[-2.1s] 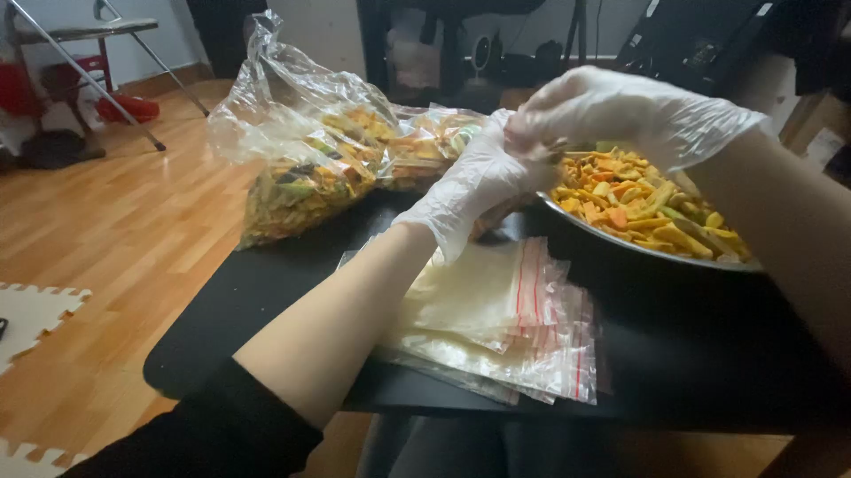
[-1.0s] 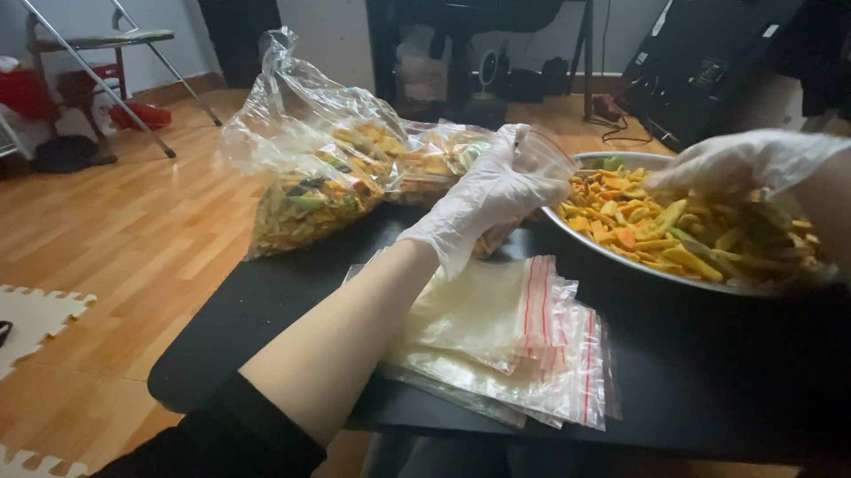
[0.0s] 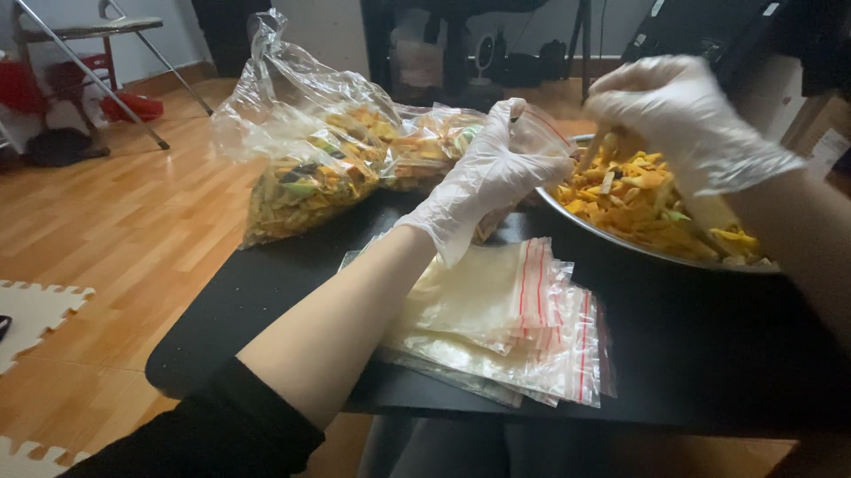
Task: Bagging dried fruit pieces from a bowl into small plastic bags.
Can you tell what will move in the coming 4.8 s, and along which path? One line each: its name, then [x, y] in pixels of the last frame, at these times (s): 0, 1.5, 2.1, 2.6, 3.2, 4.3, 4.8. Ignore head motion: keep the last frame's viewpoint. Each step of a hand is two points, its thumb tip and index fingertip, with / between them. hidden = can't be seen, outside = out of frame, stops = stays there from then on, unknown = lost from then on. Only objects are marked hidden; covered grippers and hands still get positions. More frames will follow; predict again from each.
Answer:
small clear zip bag of dried fruit: [521, 169] [502, 174] [497, 175] [503, 183] [506, 179] [505, 174] [515, 180]
handful of dried fruit pieces: hidden hidden hidden hidden [564, 186] [532, 101] [521, 94]
left hand: [566, 162]/[527, 102] [540, 138]/[517, 89] [528, 124]/[535, 114] [507, 103]/[538, 106] [505, 84]/[531, 111] [488, 80]/[538, 84] [508, 109]/[534, 109]
right hand: [588, 104]/[589, 100] [609, 139]/[551, 98] [517, 85]/[513, 96] [557, 205]/[552, 187] [566, 183]/[561, 174] [516, 83]/[510, 79] [546, 90]/[528, 99]

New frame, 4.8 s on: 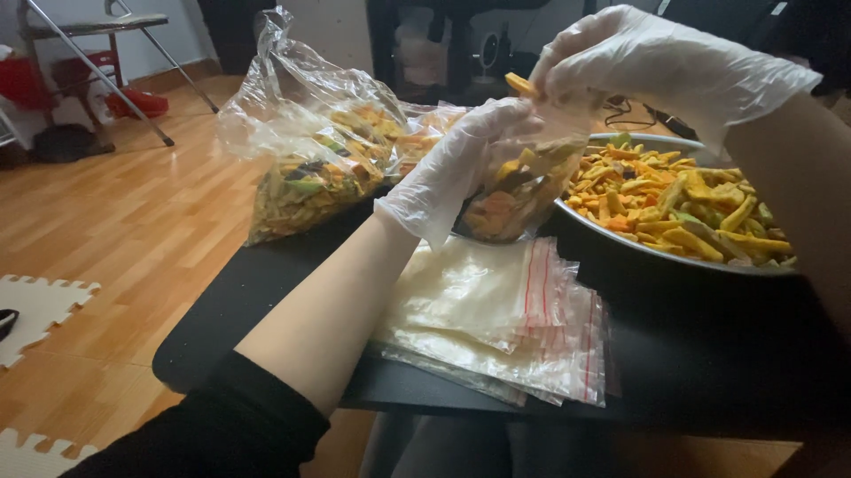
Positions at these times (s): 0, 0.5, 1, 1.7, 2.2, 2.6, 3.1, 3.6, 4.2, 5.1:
small clear zip bag of dried fruit: [521, 179] [507, 182] [539, 117] [525, 105] [532, 93] [538, 113] [559, 120] [564, 106] [556, 138] [526, 177]
left hand: [515, 108]/[542, 108] [490, 108]/[518, 108] [546, 140]/[552, 111] [523, 123]/[535, 106] [532, 105]/[541, 91] [532, 119]/[538, 109] [556, 127]/[567, 121] [551, 119]/[557, 118] [559, 107]/[547, 108] [514, 112]/[509, 105]
right hand: [554, 89]/[536, 97] [556, 129]/[550, 125] [552, 77]/[549, 51] [540, 129]/[523, 131] [554, 112]/[540, 119] [550, 119]/[542, 121] [573, 103]/[562, 118] [567, 111]/[547, 109] [577, 86]/[565, 107] [563, 114]/[565, 117]

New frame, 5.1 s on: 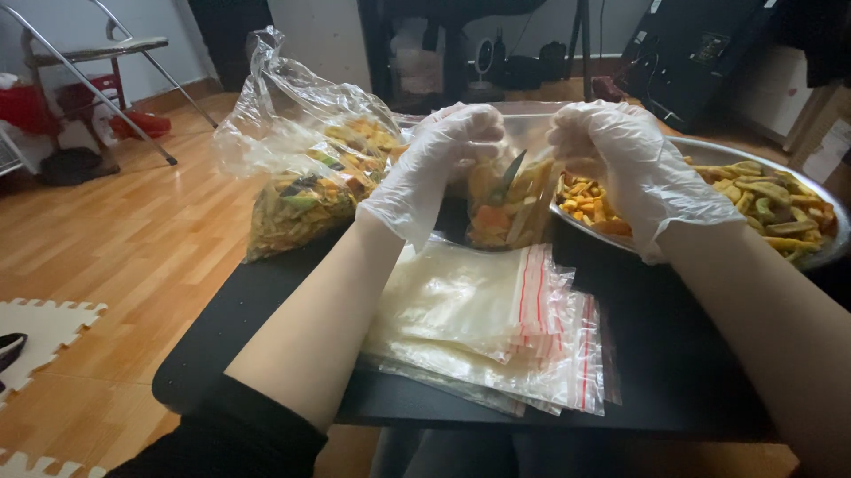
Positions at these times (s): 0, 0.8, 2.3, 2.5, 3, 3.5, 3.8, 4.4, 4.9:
small clear zip bag of dried fruit: [512, 183] [514, 179] [514, 179] [511, 177] [495, 176] [497, 175] [503, 174] [501, 176] [506, 170]
left hand: [494, 121]/[491, 114] [489, 117]/[473, 114] [490, 119]/[483, 111] [490, 116]/[485, 110] [479, 116]/[461, 110] [487, 115]/[475, 112] [487, 118]/[471, 111] [508, 115]/[488, 103] [499, 117]/[479, 108]
right hand: [546, 120]/[549, 122] [566, 120]/[563, 123] [557, 126]/[557, 126] [552, 113]/[556, 110] [513, 111]/[519, 113] [520, 117]/[526, 113] [517, 115]/[523, 113] [504, 113]/[510, 108] [533, 101]/[534, 102]

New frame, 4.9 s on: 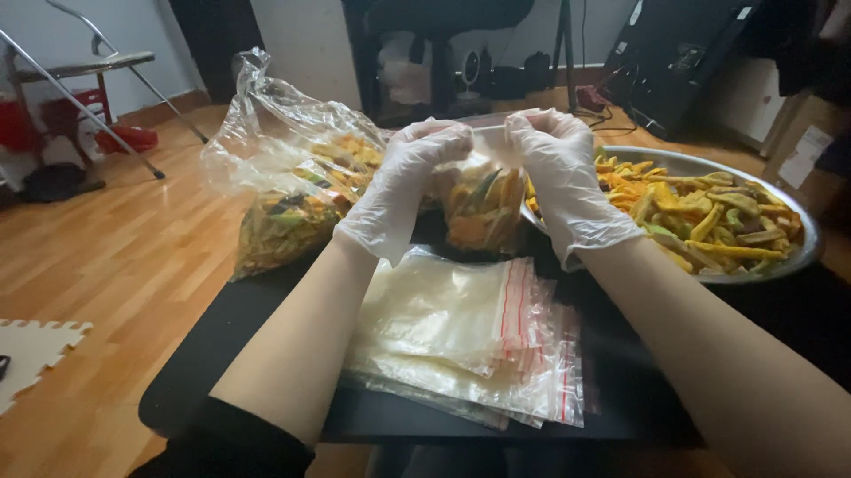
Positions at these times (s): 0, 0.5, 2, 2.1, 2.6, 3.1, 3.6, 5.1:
small clear zip bag of dried fruit: [484, 189] [508, 171] [490, 153] [489, 155] [483, 139] [493, 143] [460, 79] [409, 144]
left hand: [474, 140]/[456, 130] [504, 124]/[494, 133] [478, 119]/[468, 135] [471, 119]/[465, 139] [499, 133]/[488, 123] [508, 142]/[486, 130] [468, 77]/[460, 80] [406, 137]/[375, 109]
right hand: [508, 121]/[509, 122] [529, 104]/[540, 106] [476, 138]/[489, 134] [481, 143]/[492, 137] [482, 115]/[492, 118] [501, 119]/[523, 133] [498, 111]/[500, 119] [607, 18]/[597, 21]

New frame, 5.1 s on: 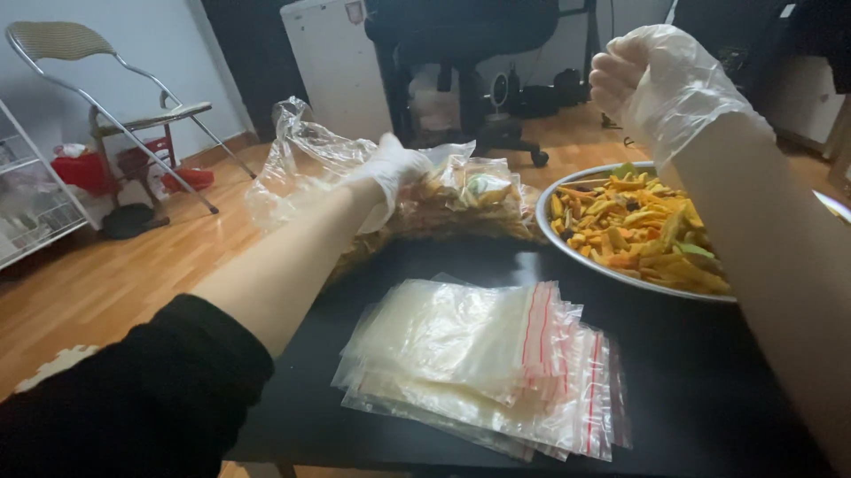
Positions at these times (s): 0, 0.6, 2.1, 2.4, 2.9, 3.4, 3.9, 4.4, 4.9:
empty clear zip bag with red strip: [459, 332] [459, 332] [465, 354] [469, 351] [472, 346] [407, 237] [442, 241] [439, 236] [431, 239]
left hand: [433, 169]/[403, 144] [507, 215]/[517, 211] [553, 310]/[512, 290] [520, 316]/[514, 304] [517, 311]/[512, 315] [425, 173]/[424, 168] [459, 185]/[445, 179] [454, 174]/[432, 172] [455, 165]/[436, 165]
right hand: [622, 47]/[612, 50] [605, 54]/[619, 57] [595, 63]/[597, 62] [588, 54]/[618, 70] [582, 52]/[622, 70] [489, 135]/[471, 151] [449, 186]/[450, 193] [450, 177]/[447, 180] [448, 174]/[443, 174]

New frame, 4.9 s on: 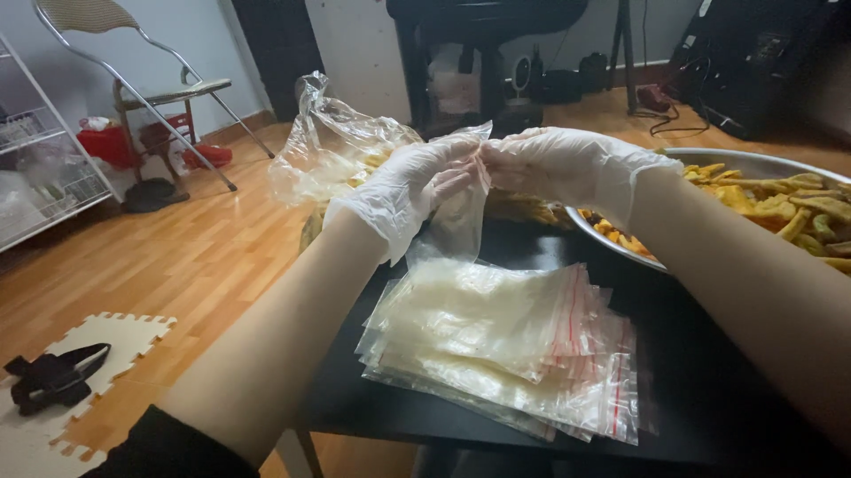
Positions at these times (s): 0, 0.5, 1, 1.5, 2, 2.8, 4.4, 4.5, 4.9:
empty clear zip bag with red strip: [455, 216] [454, 219] [456, 219] [456, 223] [479, 220] [423, 218] [469, 184] [519, 188] [522, 195]
left hand: [482, 140]/[460, 142] [486, 156]/[459, 149] [486, 184]/[458, 161] [495, 177]/[464, 169] [497, 180]/[474, 182] [502, 169]/[503, 159] [528, 189]/[525, 179] [553, 240]/[538, 192] [513, 228]/[516, 190]
right hand: [475, 150]/[469, 150] [463, 164]/[460, 159] [479, 179]/[476, 163] [475, 163]/[477, 157] [501, 179]/[502, 176] [541, 114]/[480, 182] [527, 105]/[493, 144] [528, 110]/[490, 159] [509, 118]/[478, 163]

